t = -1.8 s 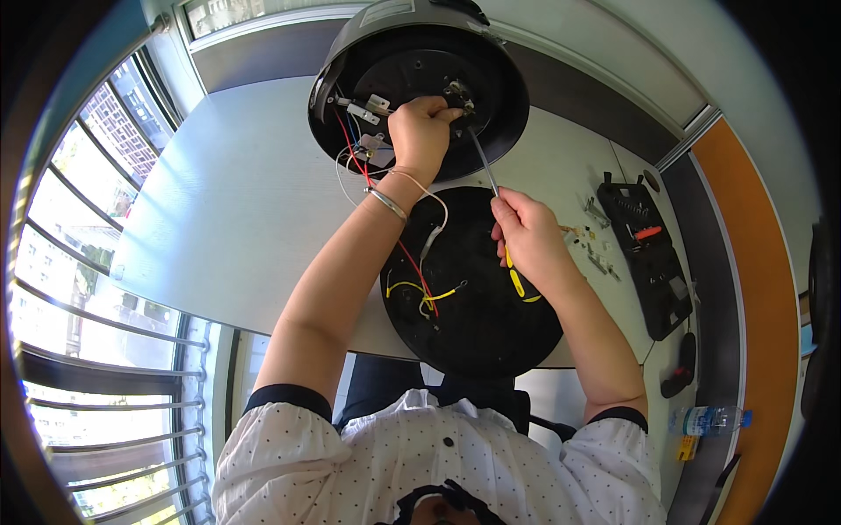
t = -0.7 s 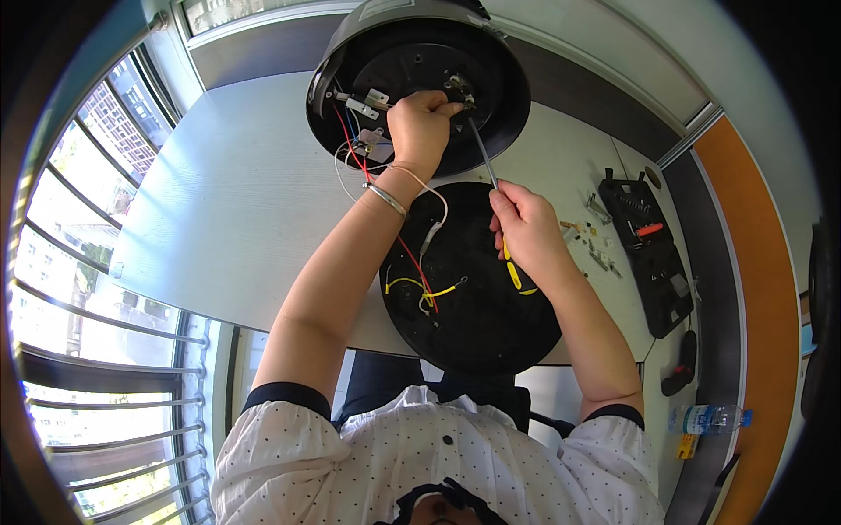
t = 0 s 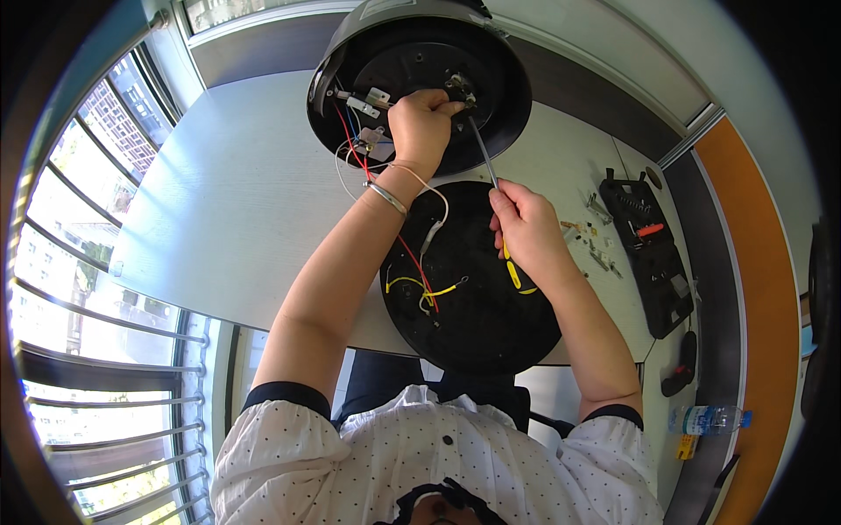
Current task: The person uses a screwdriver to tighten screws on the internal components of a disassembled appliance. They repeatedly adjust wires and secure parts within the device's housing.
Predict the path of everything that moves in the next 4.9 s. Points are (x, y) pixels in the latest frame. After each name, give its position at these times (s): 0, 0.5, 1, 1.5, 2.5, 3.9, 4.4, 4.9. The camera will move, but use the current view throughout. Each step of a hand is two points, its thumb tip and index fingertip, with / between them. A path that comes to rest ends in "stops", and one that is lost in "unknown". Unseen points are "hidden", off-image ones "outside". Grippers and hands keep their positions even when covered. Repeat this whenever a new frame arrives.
black and yellow screwdriver: (502, 210) (502, 206) (514, 194) (501, 201) (510, 201) (608, 267) (526, 235) (504, 201)
right hand: (491, 191)/(488, 204) (502, 170)/(474, 173) (523, 165)/(488, 150) (488, 159)/(477, 169) (502, 155)/(469, 150) (600, 311)/(621, 257) (528, 264)/(535, 229) (502, 219)/(514, 196)

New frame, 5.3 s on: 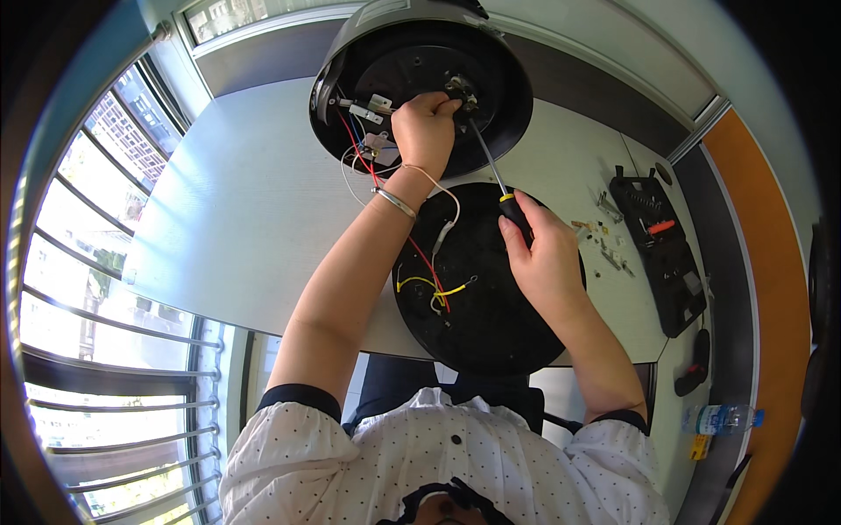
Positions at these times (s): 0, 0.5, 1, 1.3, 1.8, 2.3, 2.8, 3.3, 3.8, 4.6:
black and yellow screwdriver: (509, 201) (510, 201) (508, 200) (505, 201) (519, 193) (526, 186) (514, 192) (507, 198) stops
left hand: (455, 102)/(449, 99) (457, 103)/(449, 99) (456, 103)/(447, 98) (458, 103)/(448, 99) (457, 103)/(449, 96) (476, 119)/(457, 107) (468, 111)/(452, 105) stops
right hand: (507, 220)/(518, 196) (506, 220)/(518, 196) (504, 219)/(518, 192) (499, 217)/(508, 191) (539, 191)/(508, 186) (552, 186)/(512, 180) (514, 202)/(507, 186) (502, 205)/(494, 198) (503, 211)/(494, 200) (502, 213)/(495, 197)

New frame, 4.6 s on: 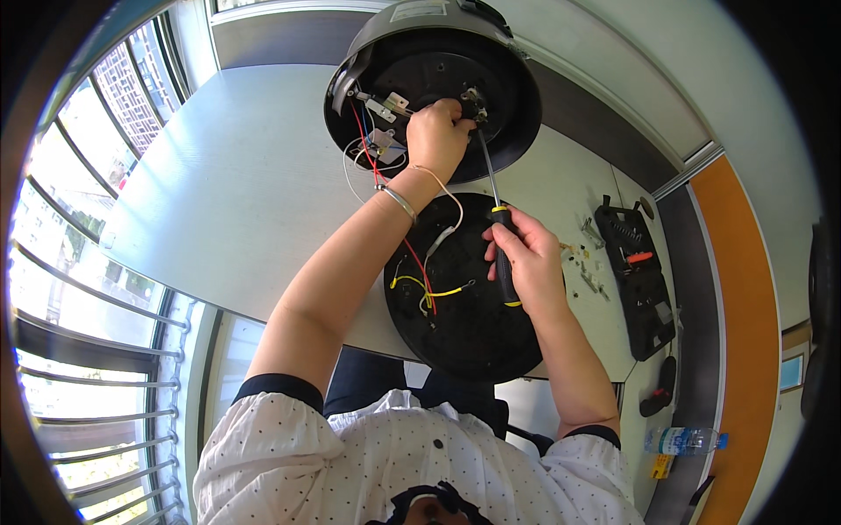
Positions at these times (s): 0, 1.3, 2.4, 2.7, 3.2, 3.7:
black and yellow screwdriver: (501, 218) (518, 201) (510, 203) (512, 199) (511, 201) (516, 222)
right hand: (496, 227)/(489, 211) (536, 199)/(500, 184) (517, 190)/(488, 182) (519, 185)/(497, 169) (517, 187)/(492, 172) (526, 208)/(500, 206)

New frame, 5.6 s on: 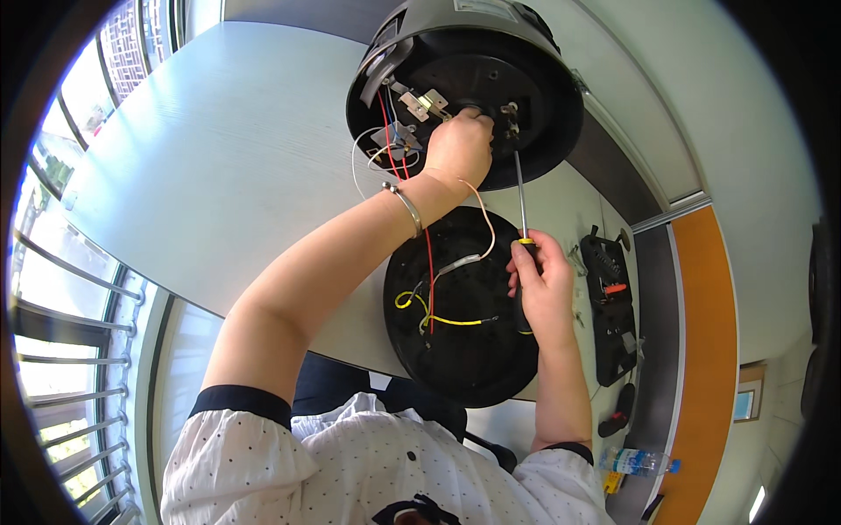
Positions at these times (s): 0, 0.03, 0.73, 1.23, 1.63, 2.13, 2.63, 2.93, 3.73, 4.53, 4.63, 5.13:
black and yellow screwdriver: (526, 243) (524, 242) (518, 239) (518, 239) (538, 235) (541, 230) (536, 231) (537, 228) stops
left hand: (487, 140)/(488, 129) (488, 138)/(488, 130) (488, 138)/(488, 132) (489, 137)/(488, 131) (489, 138)/(487, 130) (506, 196)/(525, 187) (505, 193)/(521, 179) (506, 194)/(520, 184) (507, 191)/(523, 180) (478, 147)/(474, 120) (478, 140)/(473, 120) (485, 130)/(475, 127)
right hand: (514, 246)/(519, 236) (511, 244)/(516, 235) (507, 241)/(511, 230) (521, 229)/(505, 222) (554, 229)/(531, 210) (556, 221)/(527, 203) (529, 274)/(552, 239) (546, 271)/(548, 249) (532, 260)/(552, 237) (568, 244)/(536, 236) (567, 244)/(538, 236) (540, 251)/(543, 236)

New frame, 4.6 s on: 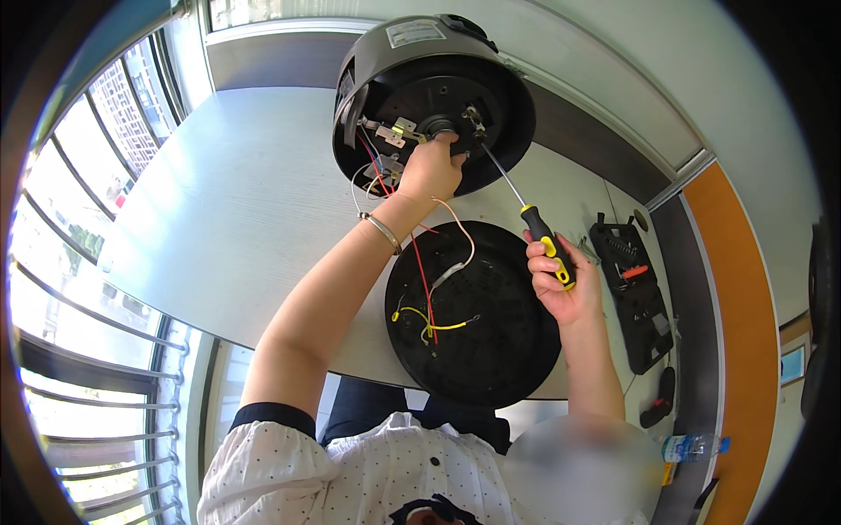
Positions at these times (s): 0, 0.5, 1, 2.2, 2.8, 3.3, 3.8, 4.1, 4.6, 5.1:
black and yellow screwdriver: (532, 217) (528, 219) (525, 226) (521, 227) (532, 245) (582, 288) (579, 312) (564, 304) (558, 293) (577, 323)
left hand: (460, 155)/(452, 138) (463, 145)/(455, 144) (461, 146)/(452, 145) (465, 147)/(454, 150) (479, 149)/(450, 151) (473, 152)/(445, 151) (448, 142)/(439, 143) (445, 144)/(438, 147) (417, 181)/(417, 162) (364, 158)/(296, 107)
right hand: (562, 234)/(530, 233) (532, 246)/(535, 231) (543, 241)/(524, 240) (543, 233)/(513, 230) (553, 249)/(518, 251) (584, 305)/(572, 302) (580, 334)/(590, 322) (564, 323)/(574, 310) (558, 310)/(566, 293) (565, 254)/(568, 244)

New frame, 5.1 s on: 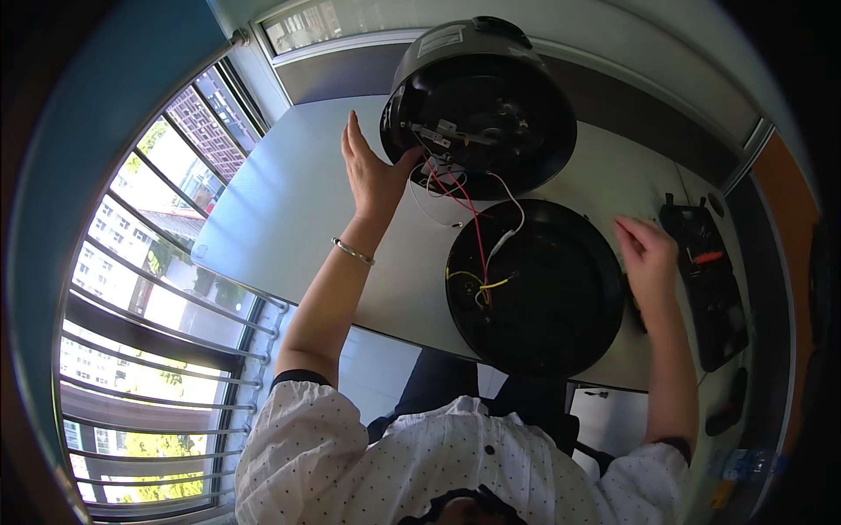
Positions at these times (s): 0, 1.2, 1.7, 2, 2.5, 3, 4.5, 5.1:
left hand: (419, 152)/(352, 115) (424, 139)/(395, 113) (420, 139)/(393, 111) (421, 141)/(393, 110) (423, 144)/(397, 118) (413, 144)/(392, 113) (398, 133)/(381, 112) (395, 135)/(379, 114)
right hand: (614, 228)/(617, 218) (484, 138)/(486, 132) (479, 121)/(477, 116) (416, 109)/(415, 113) (418, 95)/(420, 105) (414, 102)/(416, 112) (482, 421)/(458, 415) (586, 460)/(620, 512)

